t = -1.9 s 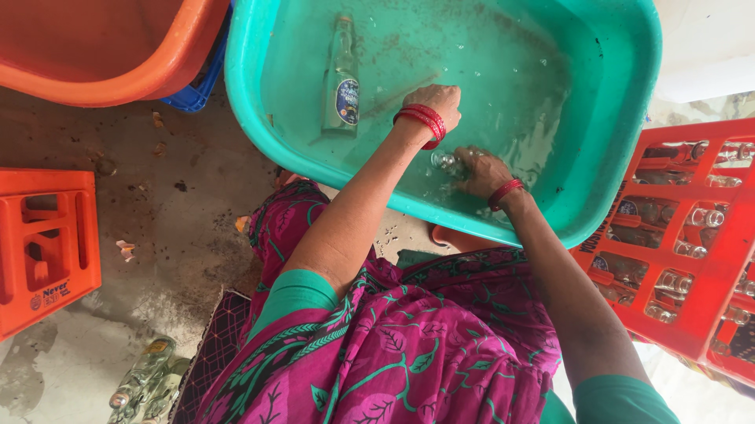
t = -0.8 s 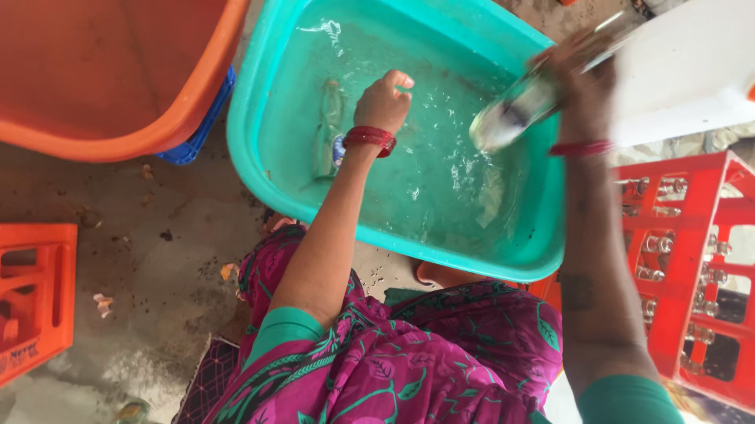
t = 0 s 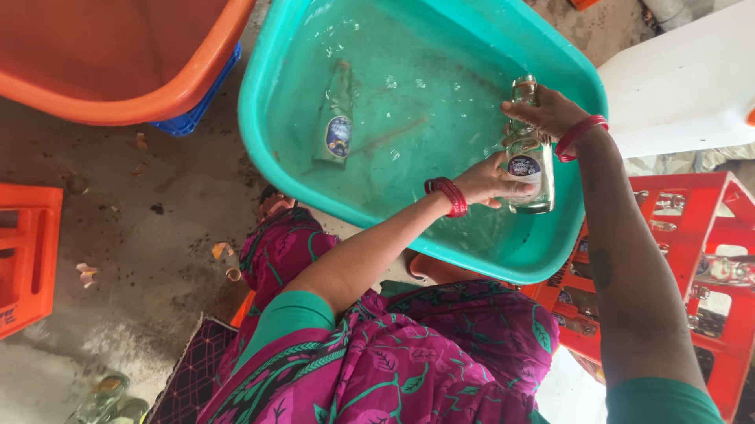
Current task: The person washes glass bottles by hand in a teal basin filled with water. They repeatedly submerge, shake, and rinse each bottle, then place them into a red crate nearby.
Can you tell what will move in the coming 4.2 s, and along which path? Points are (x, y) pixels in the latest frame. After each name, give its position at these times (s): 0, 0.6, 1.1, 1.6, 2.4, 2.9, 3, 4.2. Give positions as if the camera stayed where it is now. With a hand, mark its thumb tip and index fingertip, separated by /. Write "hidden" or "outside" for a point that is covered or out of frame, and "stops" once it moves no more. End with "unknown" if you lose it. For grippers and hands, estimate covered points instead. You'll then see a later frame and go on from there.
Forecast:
clear glass bottle with blue label: (527, 151) (533, 150) (542, 152) (519, 115) (528, 142) (533, 146) (534, 145) (431, 122)
left hand: (528, 188)/(519, 156) (540, 184)/(533, 167) (543, 187)/(536, 164) (524, 162)/(512, 133) (538, 198)/(514, 146) (541, 198)/(521, 150) (542, 199)/(521, 150) (433, 86)/(428, 95)
right hand: (504, 108)/(514, 97) (496, 112)/(502, 108) (497, 114)/(506, 113) (550, 68)/(520, 71) (513, 119)/(512, 117) (515, 120)/(517, 123) (515, 120)/(518, 124) (497, 142)/(479, 142)

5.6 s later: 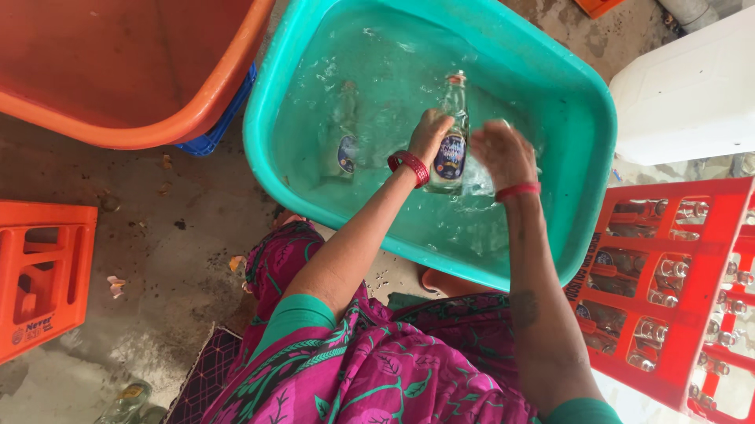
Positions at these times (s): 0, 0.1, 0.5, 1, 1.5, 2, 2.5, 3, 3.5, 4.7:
clear glass bottle with blue label: (452, 137) (457, 139) (464, 137) (452, 140) (464, 130) (455, 137) (462, 149) (452, 139) (451, 135) (532, 110)
left hand: (450, 115)/(447, 113) (459, 125)/(451, 103) (463, 131)/(464, 96) (447, 100)/(458, 110) (466, 109)/(460, 108) (451, 102)/(462, 107) (466, 125)/(481, 119) (442, 114)/(450, 121) (443, 118)/(453, 94) (443, 80)/(462, 79)
right hand: (502, 133)/(490, 130) (475, 115)/(479, 104) (500, 125)/(485, 107) (472, 136)/(479, 117) (451, 164)/(478, 127) (521, 150)/(506, 150) (499, 147)/(503, 128) (485, 129)/(481, 111) (484, 168)/(478, 171) (583, 112)/(592, 92)

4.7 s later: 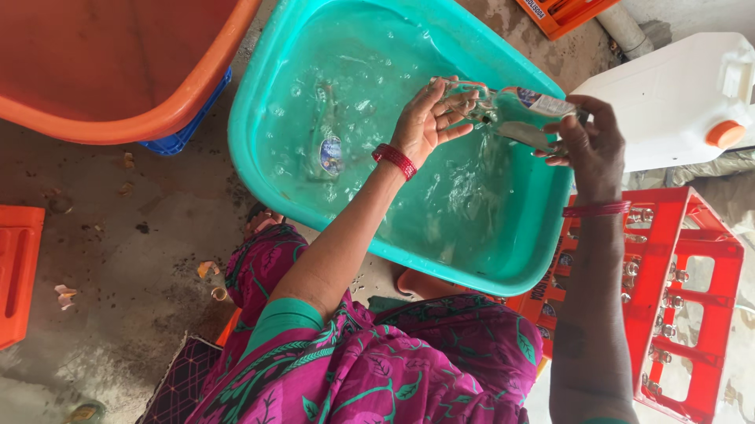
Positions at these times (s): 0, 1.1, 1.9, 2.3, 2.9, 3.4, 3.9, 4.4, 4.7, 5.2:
clear glass bottle with blue label: (519, 114) (556, 97) (466, 192) (452, 214) (449, 218) (446, 219) (447, 221) (448, 205) (552, 121) (527, 125)
left hand: (438, 83)/(454, 84) (457, 100)/(476, 115) (477, 157)/(459, 153) (441, 124)/(436, 112) (443, 126)/(438, 113) (444, 125)/(439, 114) (444, 126)/(440, 115) (445, 115)/(443, 104) (400, 77)/(401, 63) (409, 91)/(411, 79)
right hand: (566, 117)/(571, 100) (596, 57)/(618, 57) (451, 211)/(470, 180) (449, 234)/(454, 205) (446, 240)/(451, 207) (445, 239)/(451, 204) (444, 241)/(444, 213) (436, 226)/(444, 194) (525, 143)/(549, 109) (514, 139)/(535, 106)

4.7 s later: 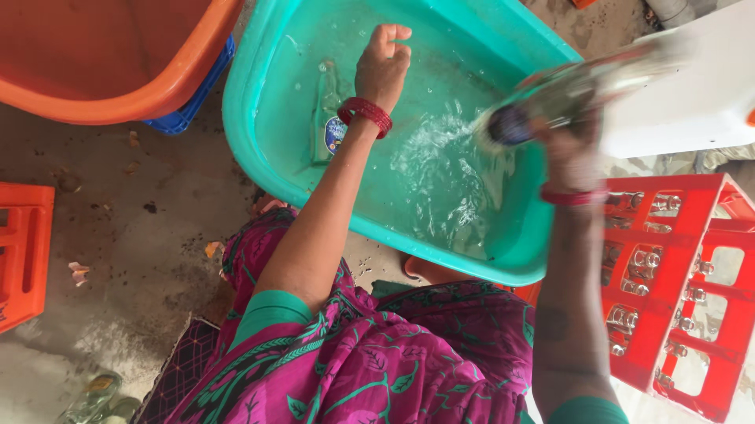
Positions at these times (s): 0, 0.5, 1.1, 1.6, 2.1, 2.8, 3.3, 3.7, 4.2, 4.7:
clear glass bottle with blue label: (566, 97) (538, 101) (510, 128) (479, 157) (529, 174) (527, 171) (528, 167) (531, 167) (532, 166) (517, 151)
left hand: (402, 49)/(403, 33) (412, 64)/(414, 51) (421, 66)/(424, 52) (424, 68)/(427, 53) (429, 83)/(435, 72) (497, 158)/(511, 155) (499, 155)/(514, 156) (501, 155)/(518, 152) (503, 155)/(520, 150) (493, 144)/(500, 123)
right hand: (536, 121)/(563, 83) (523, 116)/(548, 80) (511, 126)/(510, 116) (482, 160)/(473, 144) (521, 164)/(508, 164) (515, 147)/(490, 137) (517, 142)/(495, 132) (519, 143)/(499, 128) (520, 144)/(500, 131) (505, 129)/(490, 112)

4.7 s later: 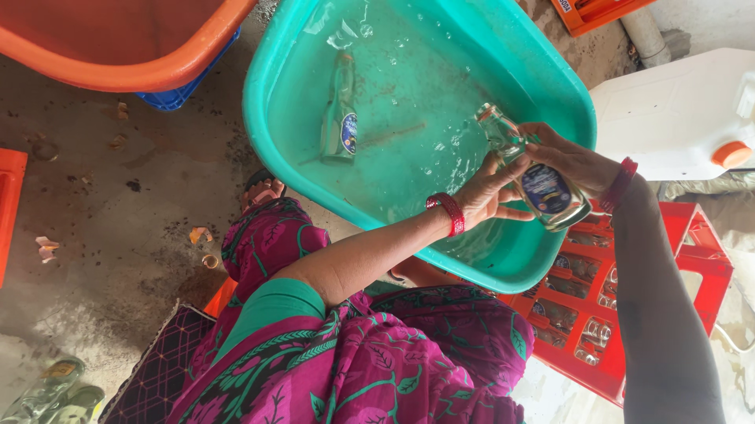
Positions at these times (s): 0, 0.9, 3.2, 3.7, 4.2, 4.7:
clear glass bottle with blue label: (536, 172) (545, 180) (628, 153) hidden hidden hidden
clear glass bottle with blue label: (341, 113) (341, 113) (341, 113) (341, 113) (296, 94) (332, 82)
left hand: (519, 163)/(516, 144) (537, 188)/(545, 145) (385, 223)/(387, 214) (419, 153)/(416, 148) (320, 105)/(276, 40) (354, 70)/(341, 48)
right hand: (531, 150)/(513, 131) (529, 172)/(515, 104) (646, 137)/(664, 137) (621, 216)/(640, 214) unknown

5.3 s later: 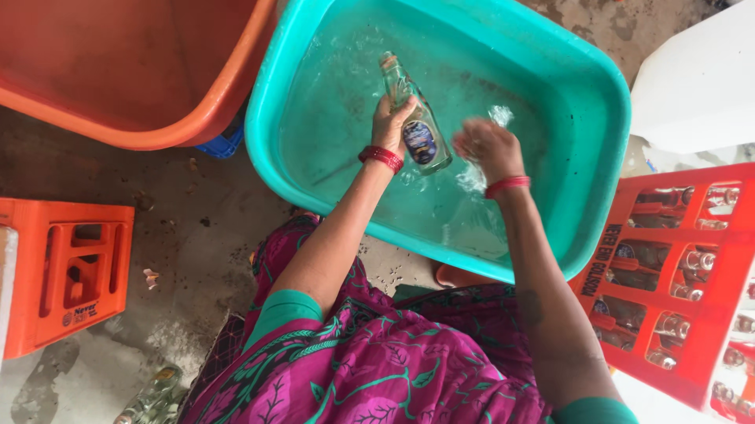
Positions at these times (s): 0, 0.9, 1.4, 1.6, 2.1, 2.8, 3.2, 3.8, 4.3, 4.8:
clear glass bottle with blue label: (415, 118) (423, 113) (448, 103) (446, 102) (430, 106) (458, 120) (430, 139) (434, 129) (444, 135) (449, 141)
left hand: (414, 96)/(409, 89) (410, 57)/(403, 66) (409, 49)/(412, 49) (402, 49)/(409, 50) (412, 61)/(414, 59) (458, 103)/(448, 77) (430, 103)/(413, 87) (436, 110)/(430, 88) (449, 103)/(457, 77) (450, 105)/(470, 83)
right hand: (477, 136)/(472, 128) (428, 165)/(442, 118) (504, 102)/(461, 122) (504, 101)/(463, 121) (426, 140)/(443, 100) (450, 136)/(470, 117) (477, 144)/(480, 137) (427, 153)/(450, 112) (451, 139)/(451, 111) (489, 124)/(446, 135)

